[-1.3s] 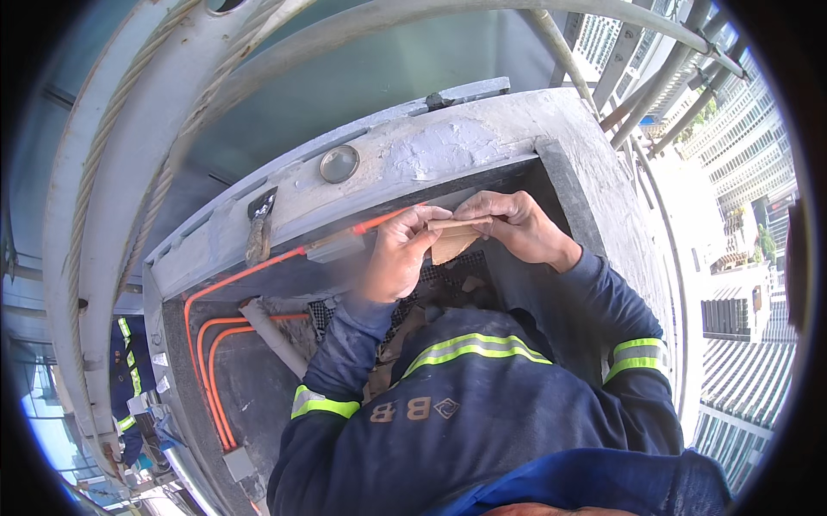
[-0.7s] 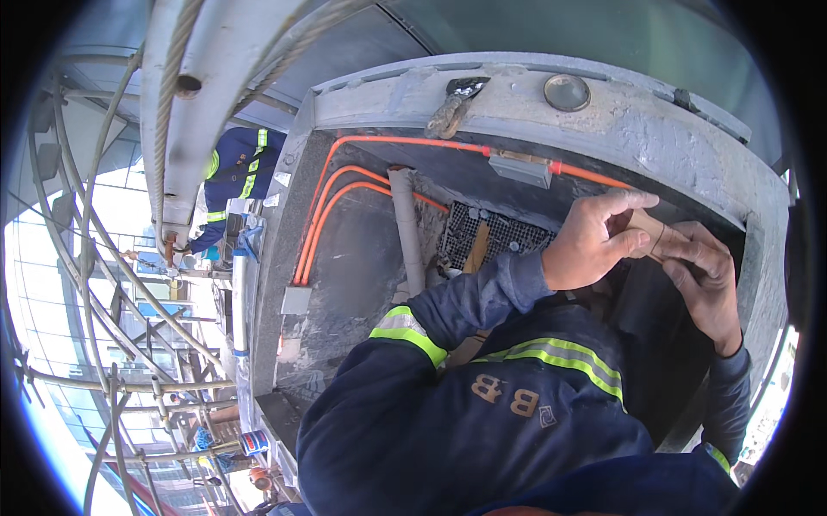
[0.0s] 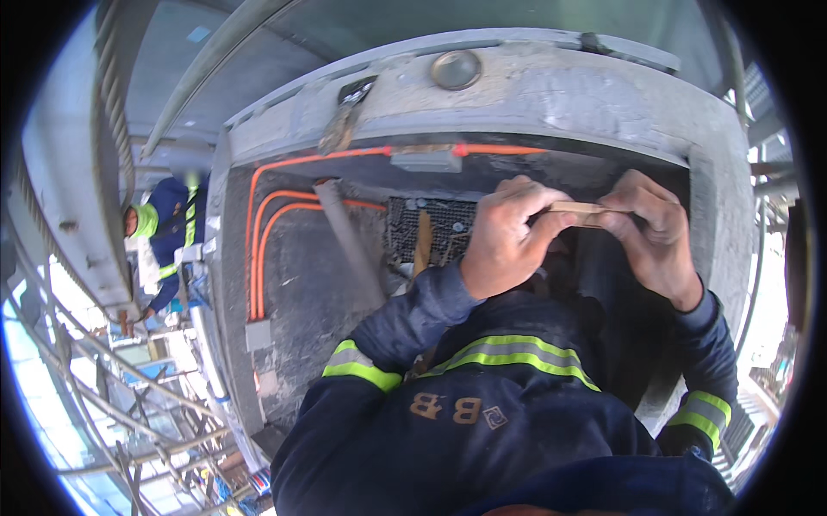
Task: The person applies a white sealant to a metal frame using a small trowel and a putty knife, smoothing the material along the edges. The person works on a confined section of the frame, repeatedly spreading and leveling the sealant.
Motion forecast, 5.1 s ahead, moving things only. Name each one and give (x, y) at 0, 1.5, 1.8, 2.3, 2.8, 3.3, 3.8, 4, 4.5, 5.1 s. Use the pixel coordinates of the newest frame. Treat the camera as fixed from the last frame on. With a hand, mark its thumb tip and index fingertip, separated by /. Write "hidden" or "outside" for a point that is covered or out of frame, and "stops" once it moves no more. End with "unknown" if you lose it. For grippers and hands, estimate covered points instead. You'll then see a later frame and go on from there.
folded brown sandpaper: (580, 212) (585, 210) (602, 197) (610, 202) (625, 194) (636, 192) (653, 69) stops
left hand: (568, 216)/(561, 203) (569, 215)/(572, 197) (580, 204)/(583, 172) (601, 209)/(603, 187) (614, 208)/(618, 189) (619, 197)/(625, 178) (644, 70)/(646, 67) (636, 56)/(638, 58) (633, 61)/(635, 64) (636, 60)/(634, 64)
right hand: (603, 218)/(605, 208) (581, 218)/(584, 169) (604, 202)/(590, 198) (630, 213)/(628, 201) (639, 207)/(640, 201) (649, 200)/(650, 190) (669, 83)/(661, 73) (663, 69)/(653, 61) (675, 86)/(656, 70) (672, 87)/(656, 71)

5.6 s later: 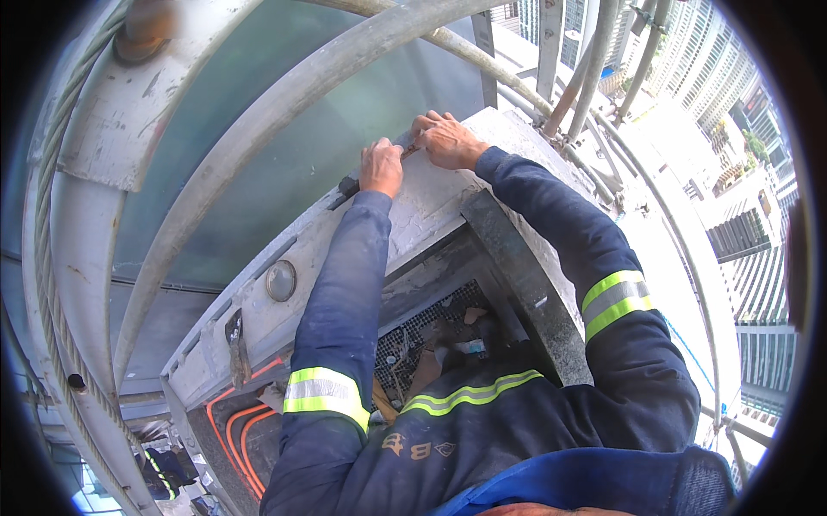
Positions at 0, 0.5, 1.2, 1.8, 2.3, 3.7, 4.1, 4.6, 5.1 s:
wide putty knife: (235, 341) (235, 341) (235, 341) (235, 341) (231, 335) (244, 402) (246, 377) stops
narrow putty knife: hidden hidden hidden hidden hidden (260, 387) (271, 398) (267, 361) (270, 400)
left hand: (396, 153)/(398, 158) (398, 163)/(400, 164) (399, 165)/(402, 159) (393, 163)/(396, 153) (226, 340)/(222, 338) (260, 403)/(260, 403) (283, 378)/(267, 376) (273, 401)/(271, 394) (288, 389)/(267, 383)
right hand: (432, 149)/(418, 150) (430, 148)/(416, 152) (442, 116)/(419, 113) (432, 123)/(411, 116) (336, 222)/(305, 218) (276, 393)/(279, 396) (287, 403)/(296, 412) (281, 363)/(293, 373) (289, 405)/(305, 416)

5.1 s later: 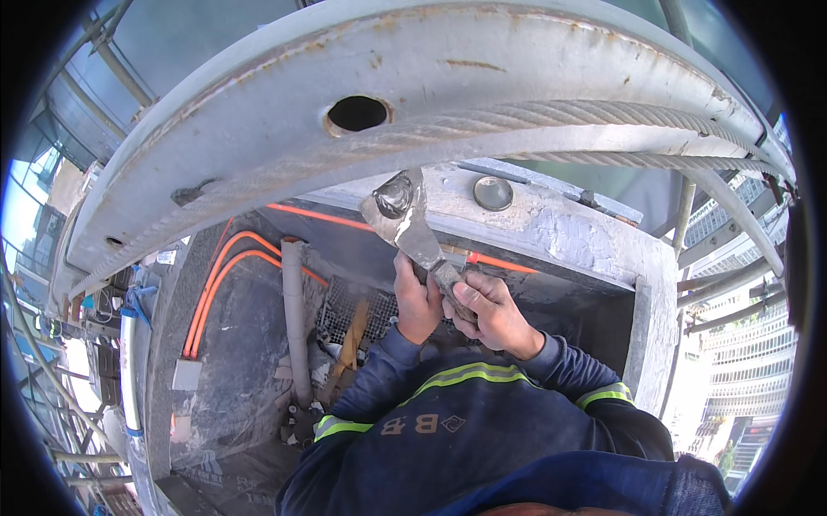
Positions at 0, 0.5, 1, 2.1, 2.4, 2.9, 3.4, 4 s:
wide putty knife: (393, 224) (390, 227) (411, 225) (411, 219) (430, 225) (429, 241) (432, 255) (453, 269)
narrow putty knife: (435, 263) (441, 260) (470, 241) (508, 241) (495, 245) (493, 232) (481, 240) (498, 262)
left hand: (432, 269)/(415, 245) (429, 262)/(415, 248) (412, 259)/(417, 249) (408, 253)/(401, 247) (430, 261)/(425, 251) (423, 279)/(413, 259) (426, 284)/(417, 281) (448, 293)/(438, 287)
right hand: (458, 285)/(451, 306) (463, 280)/(457, 302) (493, 263)/(483, 252) (536, 258)/(514, 250) (519, 268)/(498, 264) (519, 246)/(505, 243) (521, 263)/(503, 243) (533, 280)/(517, 256)

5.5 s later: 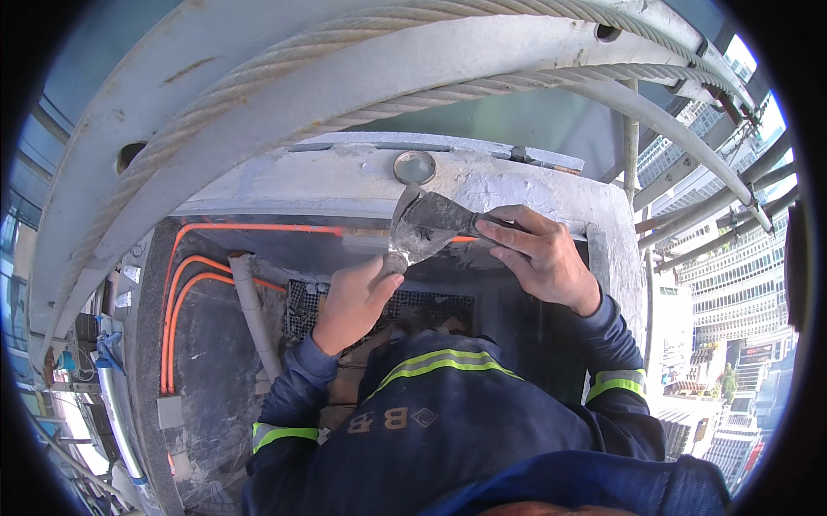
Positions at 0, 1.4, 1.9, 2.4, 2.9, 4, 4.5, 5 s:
wide putty knife: (411, 240) (449, 253) (462, 252) (467, 254) (476, 241) (432, 222) (430, 227) (424, 212)
narrow putty knife: (465, 222) (503, 249) (517, 249) (535, 258) (543, 225) (480, 247) (493, 230) (463, 234)
left hand: (400, 278)/(388, 272) (438, 280)/(421, 284) (447, 282)/(433, 284) (451, 281)/(440, 291) (444, 267)/(438, 284) (443, 270)/(440, 247) (421, 272)/(419, 243) (428, 259)/(425, 233)
right hand: (494, 260)/(476, 233) (537, 279)/(520, 255) (543, 287)/(531, 262) (564, 288)/(554, 258) (566, 261)/(559, 227) (506, 270)/(473, 269) (522, 243)/(498, 254) (488, 250)/(463, 272)

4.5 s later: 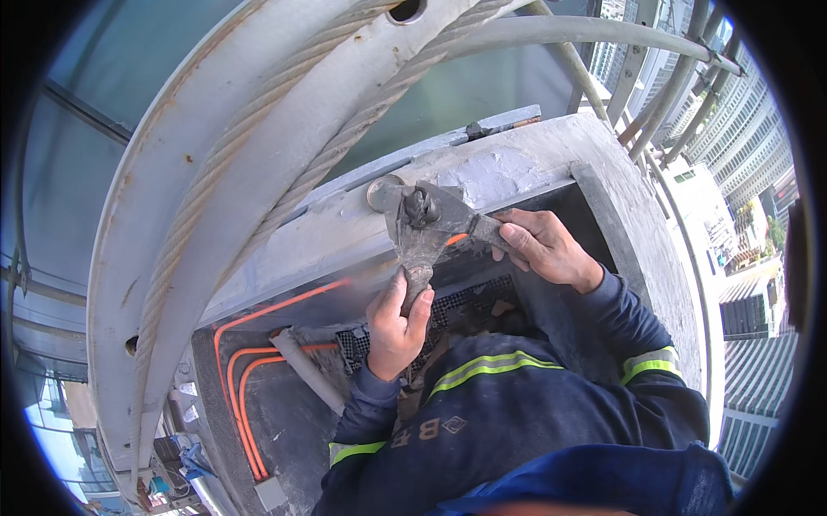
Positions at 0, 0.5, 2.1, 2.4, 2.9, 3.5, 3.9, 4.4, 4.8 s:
wide putty knife: (416, 246) (402, 238) (414, 243) (383, 226) (382, 228) (413, 237) (418, 250) (409, 252) (384, 225)
narrow putty knife: (473, 223) (447, 240) (462, 192) (489, 163) (439, 248) (452, 230) (462, 211) (459, 190) (493, 157)
left hand: (426, 291)/(414, 266) (425, 279)/(411, 256) (398, 275)/(403, 296) (384, 264)/(396, 271) (429, 259)/(403, 246) (437, 273)/(413, 255) (414, 284)/(421, 281) (396, 288)/(402, 300) (377, 262)/(399, 260)
right hand: (503, 224)/(489, 241) (476, 245)/(464, 273) (503, 206)/(470, 178) (515, 187)/(500, 181) (467, 263)/(458, 285) (474, 246)/(466, 260) (485, 228)/(460, 198) (499, 204)/(463, 181) (511, 175)/(487, 155)

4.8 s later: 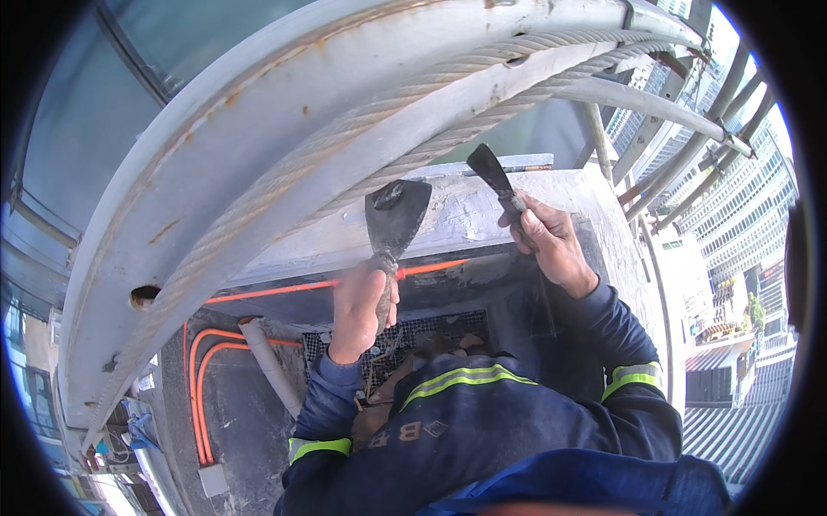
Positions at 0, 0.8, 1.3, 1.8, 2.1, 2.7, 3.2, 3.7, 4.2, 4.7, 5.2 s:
wide putty knife: (390, 236) (406, 232) (408, 250) (409, 258) (409, 258) (447, 272) (501, 277) (525, 285) (526, 290) (532, 292) (541, 276)
narrow putty knife: (505, 193) (469, 267) (474, 245) (463, 239) (459, 248) (496, 253) (545, 274) (572, 273) (572, 271) (578, 284) (604, 265)
left hand: (377, 270)/(396, 272) (421, 267)/(417, 262) (413, 286)/(406, 275) (413, 290)/(404, 276) (411, 291)/(404, 294) (447, 302)/(435, 297) (499, 304)/(490, 295) (526, 309)/(514, 305) (527, 312)/(514, 310) (529, 314)/(516, 309) (532, 295)/(518, 310)
right hand: (519, 213)/(499, 191) (487, 282)/(468, 291) (487, 260)/(478, 277) (479, 261)/(468, 232) (486, 270)/(466, 240) (526, 276)/(509, 245) (568, 292)/(558, 263) (593, 303)/(583, 272) (592, 299)/(582, 271) (600, 303)/(588, 276) (625, 288)/(611, 261)

